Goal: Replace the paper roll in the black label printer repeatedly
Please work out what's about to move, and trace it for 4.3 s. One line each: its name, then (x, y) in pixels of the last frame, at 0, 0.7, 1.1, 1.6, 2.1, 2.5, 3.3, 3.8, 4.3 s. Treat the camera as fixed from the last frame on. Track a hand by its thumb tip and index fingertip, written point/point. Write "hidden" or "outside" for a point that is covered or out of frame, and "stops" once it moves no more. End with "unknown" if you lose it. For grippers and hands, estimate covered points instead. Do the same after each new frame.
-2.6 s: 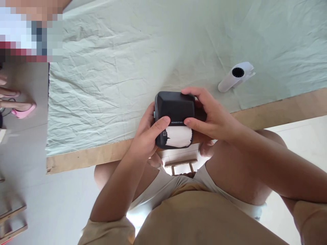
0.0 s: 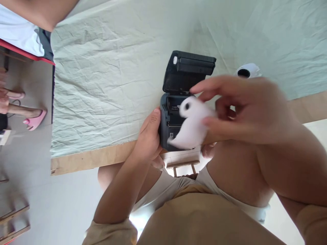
black label printer: hidden (181, 115) (181, 115) (180, 116) (181, 116) (181, 124) (178, 116) (181, 119) (180, 122)
white paper roll with narrow core: (193, 119) (216, 98) (211, 100) stops
white paper roll with wide black core: (245, 73) (245, 73) (245, 73) (249, 75) (244, 96) (195, 110) (181, 117) (186, 135) (184, 139)
right hand: (196, 113)/(188, 98) (202, 107)/(205, 94) (236, 83)/(251, 54) (236, 82)/(246, 56) (243, 98)/(240, 77) (194, 110)/(189, 114) (183, 144)/(186, 138) (219, 123)/(216, 120) (187, 127)/(213, 134)

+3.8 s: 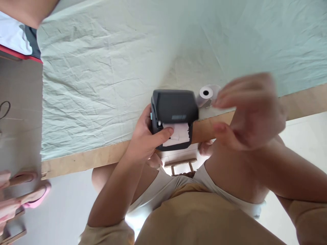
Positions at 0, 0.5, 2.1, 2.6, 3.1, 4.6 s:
white paper roll with wide black core: (177, 133) (175, 137) (174, 111) (175, 113) (265, 71) (235, 77)
left hand: (181, 126)/(167, 110) (173, 114)/(167, 109) (150, 96)/(164, 109) unknown
right hand: (210, 120)/(207, 117) (179, 125)/(206, 132) (194, 97)/(207, 104) (180, 119)/(175, 112) (231, 69)/(248, 69) (205, 103)/(197, 90)

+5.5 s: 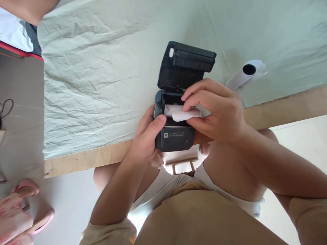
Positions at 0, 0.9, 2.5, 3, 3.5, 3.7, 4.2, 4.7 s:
white paper roll with narrow core: (181, 112) (179, 136) hidden (182, 114) (285, 54) (255, 72) (213, 90) (211, 91)
right hand: (192, 108)/(187, 116) (214, 110)/(211, 76) (196, 117)/(195, 104) (187, 102)/(186, 108) (236, 66)/(251, 61) (217, 80)/(230, 79) (201, 98)/(206, 79) (233, 85)/(235, 69)

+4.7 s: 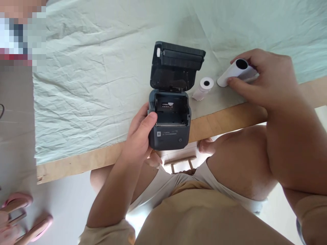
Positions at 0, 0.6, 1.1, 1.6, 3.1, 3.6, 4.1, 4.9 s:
white paper roll with wide black core: (234, 72) (207, 86) (166, 108) (166, 119) (167, 134) (168, 108) (192, 93) (231, 67)
left hand: (159, 105)/(165, 103) (158, 104)/(164, 110) (158, 105)/(163, 108) (173, 121)/(155, 95) (147, 98)/(155, 114) (153, 96)/(159, 114) (146, 94)/(161, 107) (148, 95)/(160, 111)

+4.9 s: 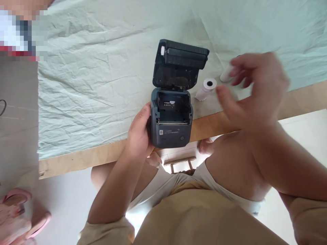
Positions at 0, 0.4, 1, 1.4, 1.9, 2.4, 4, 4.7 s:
white paper roll with narrow core: (206, 88) (202, 95) (182, 103) (172, 110) (169, 116) (174, 132) hidden (171, 110)
left hand: (152, 93)/(163, 109) (154, 94)/(163, 111) (166, 104)/(166, 106) (169, 109)/(168, 109) (176, 123)/(161, 104) (178, 127)/(157, 97) unknown
right hand: (215, 87)/(219, 65) (202, 104)/(188, 86) (178, 103)/(174, 93) (179, 108)/(179, 116) (181, 134)/(180, 129) (190, 109)/(186, 82) (191, 119)/(203, 119) (191, 86)/(217, 94)

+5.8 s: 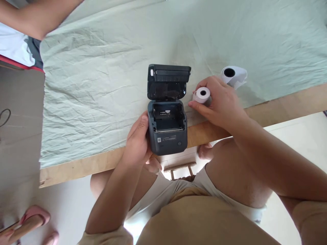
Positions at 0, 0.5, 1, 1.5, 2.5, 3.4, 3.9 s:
white paper roll with wide black core: (228, 75) (224, 77) (175, 115) (164, 125) (168, 139) (166, 132) (166, 120)
left hand: (152, 106)/(159, 118) (151, 108)/(161, 114) (152, 110)/(161, 115) (157, 116)/(160, 117) (161, 119)/(159, 112) (142, 105)/(154, 113) (149, 105)/(157, 116)
right hand: (187, 105)/(193, 95) (213, 83)/(218, 66) (179, 118)/(172, 110) (173, 125)/(171, 132) (173, 126)/(194, 119) (174, 124)/(190, 118) (184, 105)/(207, 112)

